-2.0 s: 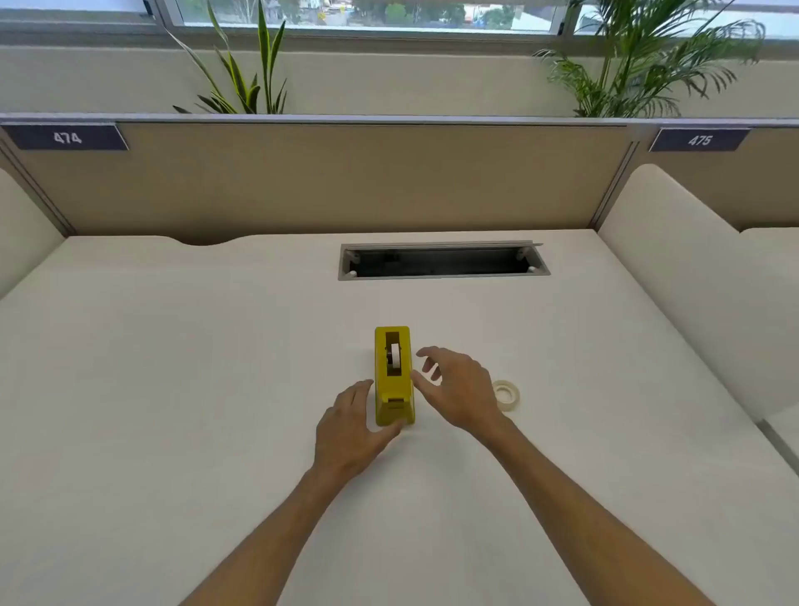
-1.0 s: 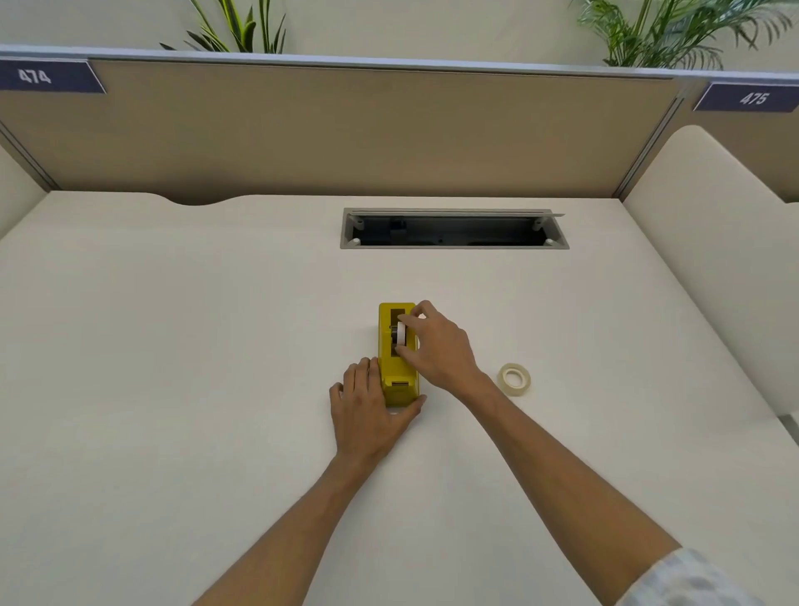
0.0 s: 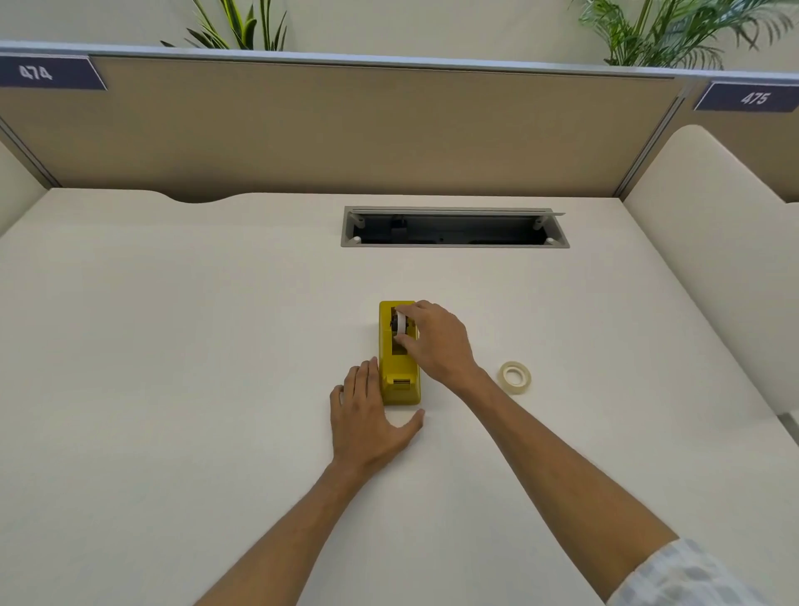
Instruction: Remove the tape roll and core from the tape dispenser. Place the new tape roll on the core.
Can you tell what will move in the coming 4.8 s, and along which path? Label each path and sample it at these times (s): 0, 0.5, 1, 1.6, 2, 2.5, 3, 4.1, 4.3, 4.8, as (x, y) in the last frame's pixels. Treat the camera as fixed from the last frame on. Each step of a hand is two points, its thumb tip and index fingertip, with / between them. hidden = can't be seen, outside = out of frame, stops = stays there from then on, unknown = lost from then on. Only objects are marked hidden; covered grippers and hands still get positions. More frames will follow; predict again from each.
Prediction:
thin white tape roll: (401, 322) (394, 319) (390, 343) (410, 349) (455, 357) (464, 373) (466, 383) stops
black plastic tape core: (395, 324) (385, 319) (381, 336) (387, 344) (388, 344) (399, 351) (400, 361) (411, 371) stops
left hand: (421, 409)/(375, 364) (370, 356)/(369, 340) (375, 338)/(385, 317) (376, 348)/(384, 332) (377, 348)/(382, 327) (390, 361)/(394, 338) (393, 372)/(397, 346) (403, 376)/(407, 356) (406, 380)/(409, 359) (403, 383)/(405, 362)
right hand: (396, 334)/(399, 307) (389, 332)/(390, 302) (382, 354)/(383, 318) (401, 360)/(406, 318) (439, 357)/(442, 330) (454, 381)/(461, 347) (450, 378)/(458, 350) (418, 385)/(420, 357) (438, 375)/(441, 350) (496, 381)/(521, 356)

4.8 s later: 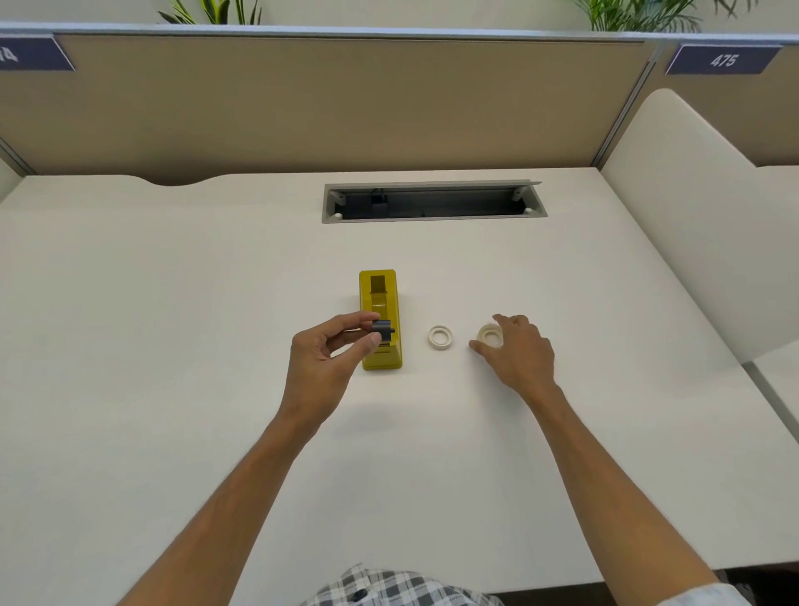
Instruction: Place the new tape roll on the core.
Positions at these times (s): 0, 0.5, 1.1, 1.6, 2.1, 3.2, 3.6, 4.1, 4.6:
black plastic tape core: (382, 330) (383, 327) (395, 319) (402, 319) (398, 319) (398, 318) (392, 322) (382, 320) (381, 296)
cream tape roll: (489, 335) (484, 325) (451, 311) (417, 321) (407, 321) (407, 319) (400, 322) (389, 318) (382, 293)
left hand: (377, 338)/(378, 317) (380, 335)/(378, 318) (386, 322)/(390, 308) (395, 326)/(396, 303) (398, 334)/(397, 307) (397, 337)/(395, 309) (391, 342)/(388, 310) (394, 344)/(387, 297) (342, 353)/(330, 326)
right hand: (474, 342)/(499, 318) (474, 328)/(491, 315) (460, 313)/(445, 306) (421, 329)/(415, 302) (409, 337)/(407, 305) (396, 319)/(408, 320) (393, 323)/(399, 322) (382, 321)/(389, 322) (379, 294)/(386, 301)

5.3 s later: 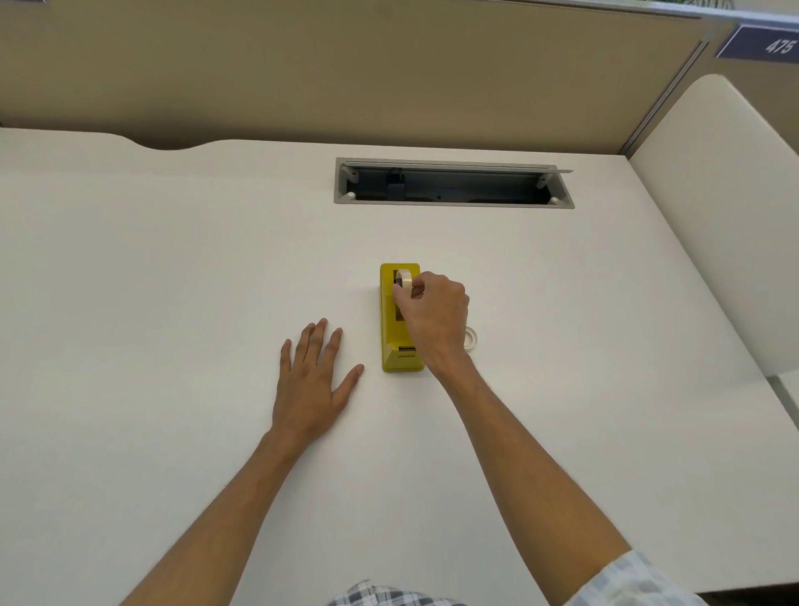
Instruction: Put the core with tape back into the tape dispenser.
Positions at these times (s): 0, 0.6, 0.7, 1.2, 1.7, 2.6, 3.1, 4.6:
left hand: (355, 365)/(335, 332) (354, 365)/(335, 331) (354, 365)/(335, 330) (355, 365)/(335, 330) (355, 365)/(335, 331) (357, 362)/(336, 329) (357, 361)/(336, 330) (409, 296)/(400, 271)
right hand: (397, 281)/(405, 297) (398, 285)/(408, 300) (398, 286)/(408, 302) (399, 285)/(412, 302) (401, 286)/(411, 295) (400, 293)/(403, 275) (402, 293)/(405, 277) (413, 291)/(414, 289)

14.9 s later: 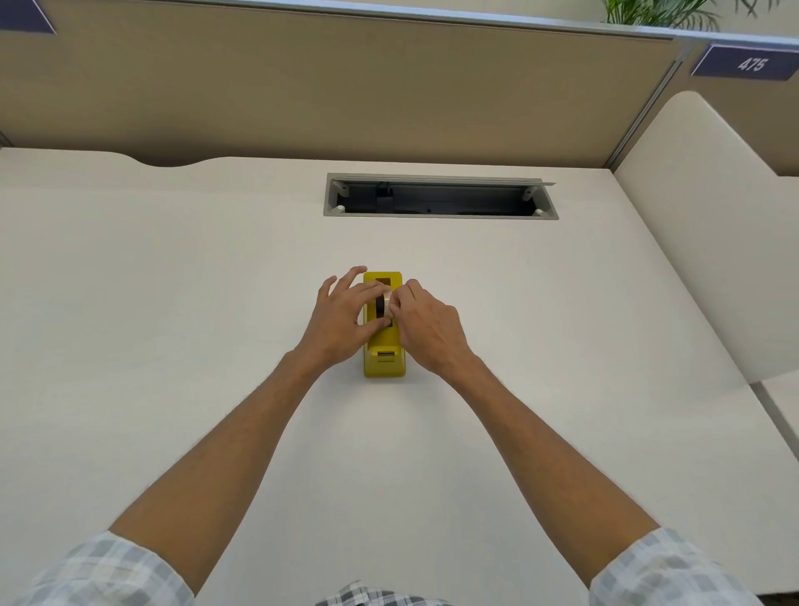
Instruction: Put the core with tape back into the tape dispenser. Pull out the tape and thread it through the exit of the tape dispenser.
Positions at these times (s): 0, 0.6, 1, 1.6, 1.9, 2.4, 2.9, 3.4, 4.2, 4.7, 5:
left hand: (388, 314)/(387, 287) (386, 306)/(389, 283) (385, 304)/(388, 283) (383, 301)/(393, 282) (390, 313)/(391, 285) (387, 308)/(386, 280) (386, 308)/(387, 285) (387, 309)/(388, 285) (384, 312)/(388, 287) (383, 295)/(387, 283) (389, 295)/(391, 288)
right hand: (396, 306)/(398, 304) (402, 307)/(406, 306) (402, 301)/(400, 302) (403, 301)/(399, 306) (403, 303)/(400, 308) (412, 307)/(404, 314) (417, 305)/(409, 310) (391, 312)/(398, 304) (400, 316)/(393, 321) (395, 318)/(397, 334) (398, 319)/(400, 327)

